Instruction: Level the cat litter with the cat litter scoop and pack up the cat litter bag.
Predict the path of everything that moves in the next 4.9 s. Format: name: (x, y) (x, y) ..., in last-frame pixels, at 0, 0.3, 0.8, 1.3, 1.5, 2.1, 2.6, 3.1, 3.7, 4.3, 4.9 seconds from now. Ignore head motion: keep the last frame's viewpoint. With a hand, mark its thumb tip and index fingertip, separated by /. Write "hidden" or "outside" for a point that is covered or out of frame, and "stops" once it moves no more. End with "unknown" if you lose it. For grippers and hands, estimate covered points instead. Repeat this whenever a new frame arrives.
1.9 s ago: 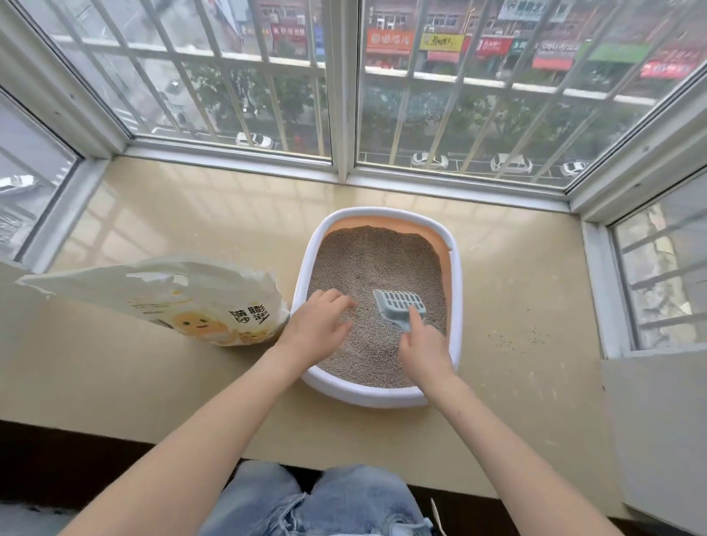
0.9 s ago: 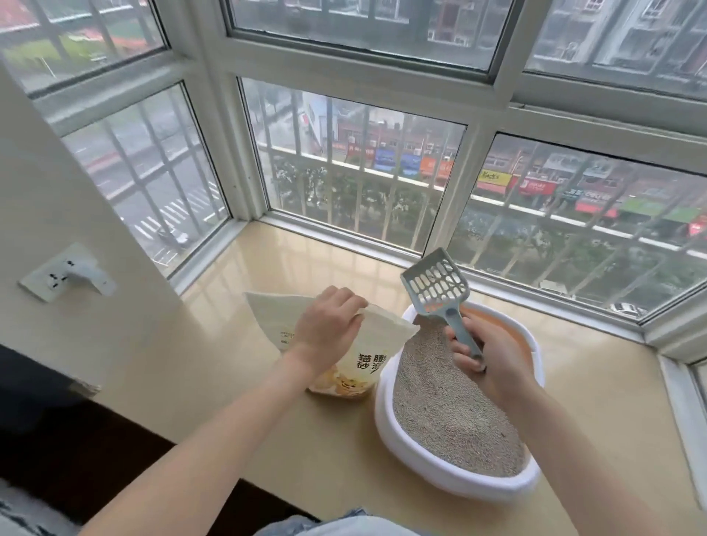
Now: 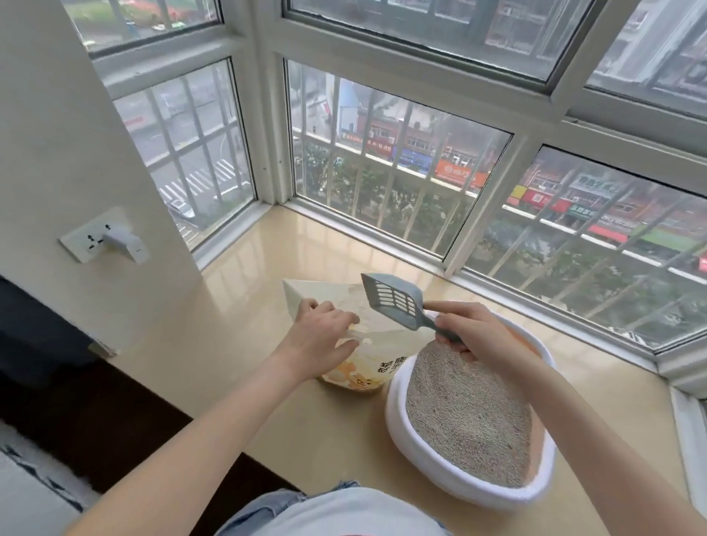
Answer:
grey-blue slotted litter scoop: (402, 305) (388, 330) (349, 321) (336, 350) (336, 350) hidden hidden hidden hidden hidden hidden
cream cat litter bag with cartoon print: (365, 343) (352, 341) (347, 340) (349, 331) (352, 331) (355, 338) (353, 339) (346, 357) (348, 366) (345, 366) (351, 390)
left hand: (356, 337)/(354, 320) (336, 378)/(333, 379) (338, 385)/(333, 389) (335, 377)/(333, 372) (316, 360)/(323, 327) (296, 281)/(293, 276) (295, 284)/(293, 289) (278, 311)/(288, 310) (322, 356)/(326, 337) (297, 352)/(321, 337) (312, 315)/(326, 334)
right hand: (437, 321)/(416, 304) (421, 329)/(400, 330) (365, 316)/(380, 326) (361, 332)/(379, 347) (387, 358)/(383, 337) (432, 317)/(451, 328) (434, 318)/(430, 315) (422, 351)/(408, 346) (359, 364)/(363, 338) (376, 370)/(368, 352) (405, 388)/(394, 382)

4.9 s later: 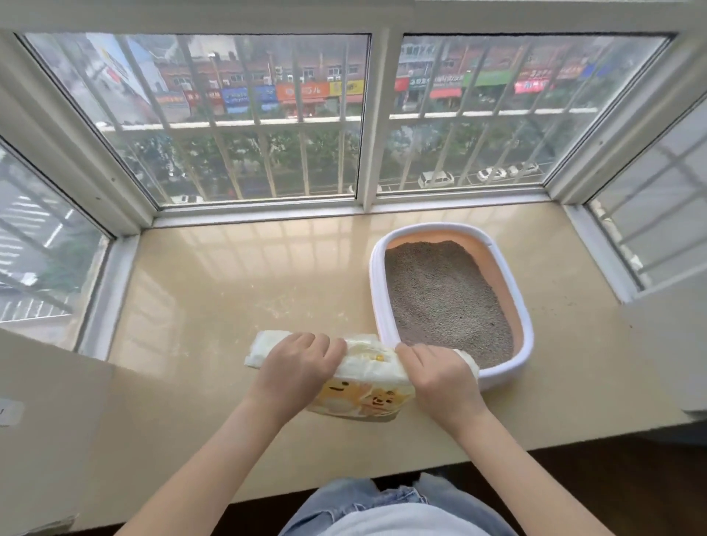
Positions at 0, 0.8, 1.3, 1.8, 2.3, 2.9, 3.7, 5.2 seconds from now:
cream cat litter bag with cartoon print: (362, 378) outside outside outside outside outside hidden hidden
left hand: (296, 353)/(320, 359) outside outside outside outside outside unknown
right hand: (423, 357)/(408, 357) outside outside outside outside outside unknown

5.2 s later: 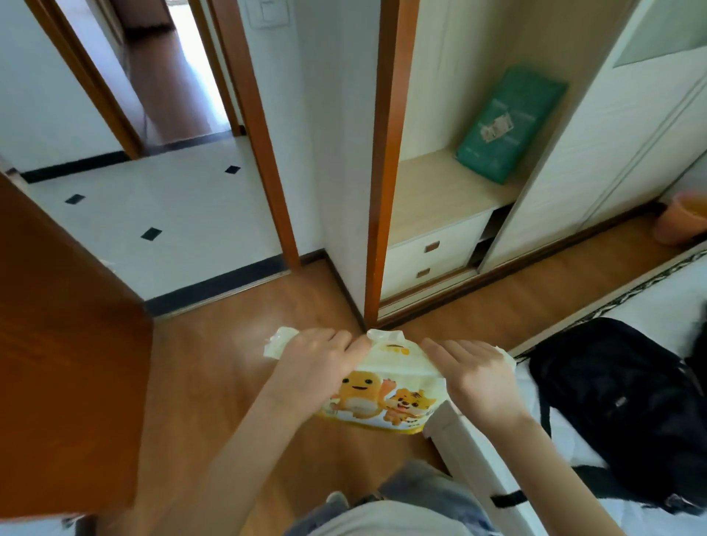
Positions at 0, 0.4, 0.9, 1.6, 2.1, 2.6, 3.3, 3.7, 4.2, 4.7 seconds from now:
cream cat litter bag with cartoon print: (387, 382) (422, 294) (466, 235) (454, 184) (419, 187) (388, 191) (362, 202) (366, 192) (385, 161) (385, 161)
left hand: (330, 372)/(354, 346) (393, 267)/(407, 244) (433, 197)/(455, 182) (436, 155)/(448, 143) (416, 160)/(415, 145) (399, 163)/(391, 156) (374, 177)/(360, 166) (384, 174)/(368, 155) (410, 112)/(393, 104) (459, 102)/(437, 98)
right hand: (443, 357)/(427, 343) (469, 255)/(461, 243) (519, 175)/(505, 175) (501, 141)/(485, 128) (460, 132)/(443, 132) (396, 138)/(384, 147) (360, 155)/(350, 160) (377, 143)/(360, 134) (405, 97)/(392, 79) (450, 100)/(438, 86)

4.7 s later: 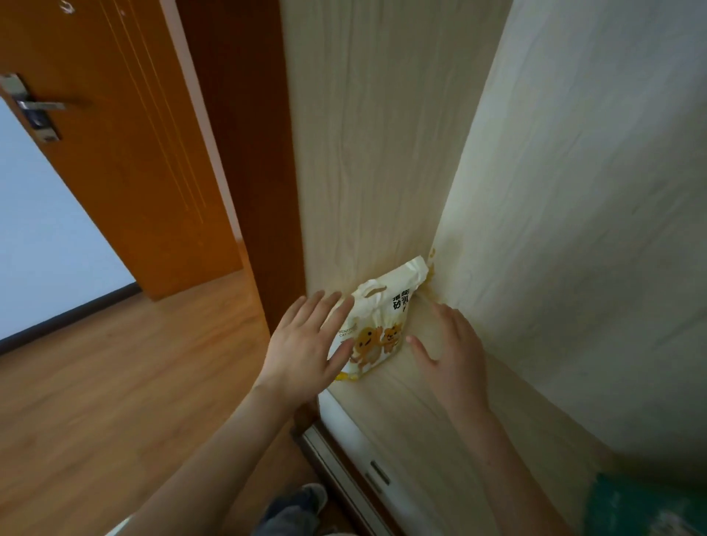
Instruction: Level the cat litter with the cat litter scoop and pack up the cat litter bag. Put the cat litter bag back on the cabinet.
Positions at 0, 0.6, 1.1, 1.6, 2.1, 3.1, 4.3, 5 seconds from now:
left hand: (352, 335)/(348, 298) (178, 405)/(167, 371) outside outside outside unknown
right hand: (409, 335)/(434, 306) (246, 384)/(255, 350) (14, 359)/(24, 325) outside outside unknown

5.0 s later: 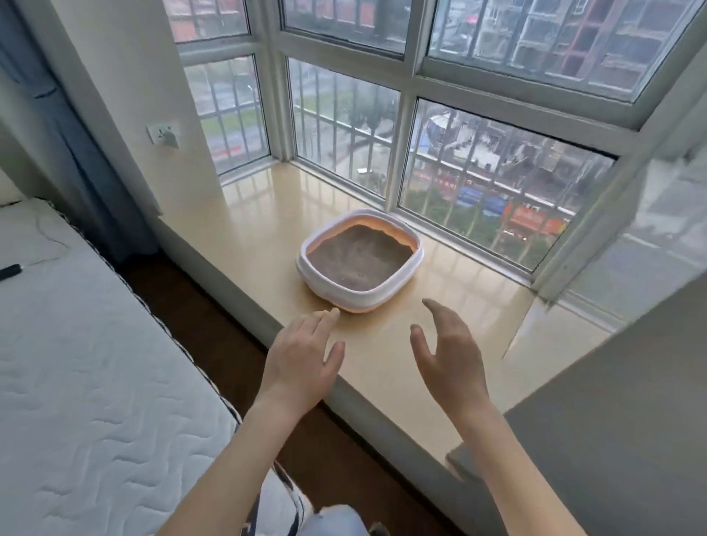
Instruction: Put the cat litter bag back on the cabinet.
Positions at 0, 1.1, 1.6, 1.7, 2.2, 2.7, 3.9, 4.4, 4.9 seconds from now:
white and orange litter box: (360, 260) (360, 260) (360, 260) (360, 260) (361, 261) (369, 259) (381, 252) (420, 253) (444, 263)
left hand: (338, 343)/(333, 312) (316, 220)/(323, 204) (318, 259)/(333, 243) (315, 263)/(331, 250) (312, 274)/(307, 271) (313, 249)/(319, 251) (352, 273)/(344, 270) (384, 260)/(376, 257) (404, 266)/(398, 262)
right hand: (416, 328)/(425, 302) (359, 226)/(370, 217) (332, 259)/(350, 250) (326, 265)/(343, 261) (321, 275)/(328, 288) (316, 253)/(319, 270) (382, 276)/(400, 278) (407, 272)/(425, 282) (426, 281)/(444, 292)

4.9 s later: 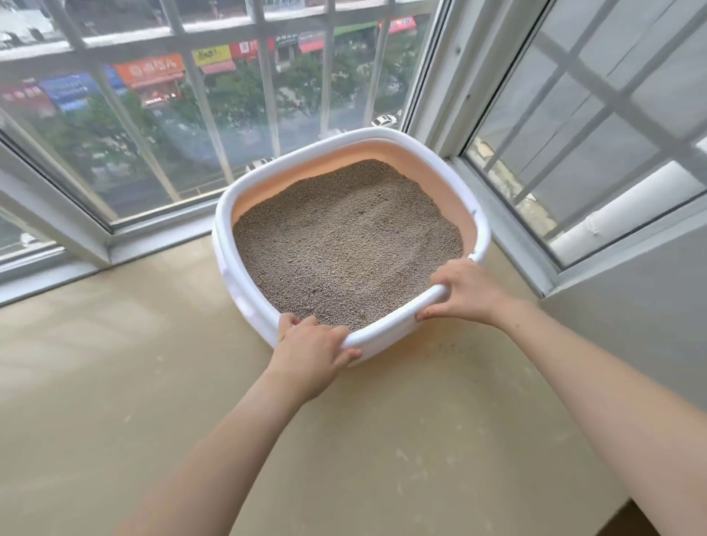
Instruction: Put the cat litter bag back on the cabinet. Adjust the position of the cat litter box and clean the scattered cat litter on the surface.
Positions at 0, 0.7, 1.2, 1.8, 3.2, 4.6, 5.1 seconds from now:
white and orange litter box: (349, 243) (386, 223) stops
left hand: (359, 342)/(333, 346) (405, 310)/(378, 314) (411, 310)/(387, 314) (410, 321)/(402, 297) (520, 399)/(516, 397) (431, 371)/(428, 366) (441, 364)/(440, 369)
right hand: (415, 317)/(445, 296) (455, 292)/(491, 273) (459, 292)/(495, 269) (464, 288)/(467, 254) (507, 365)/(478, 349) (515, 370)/(483, 355) (516, 370)/(483, 355)

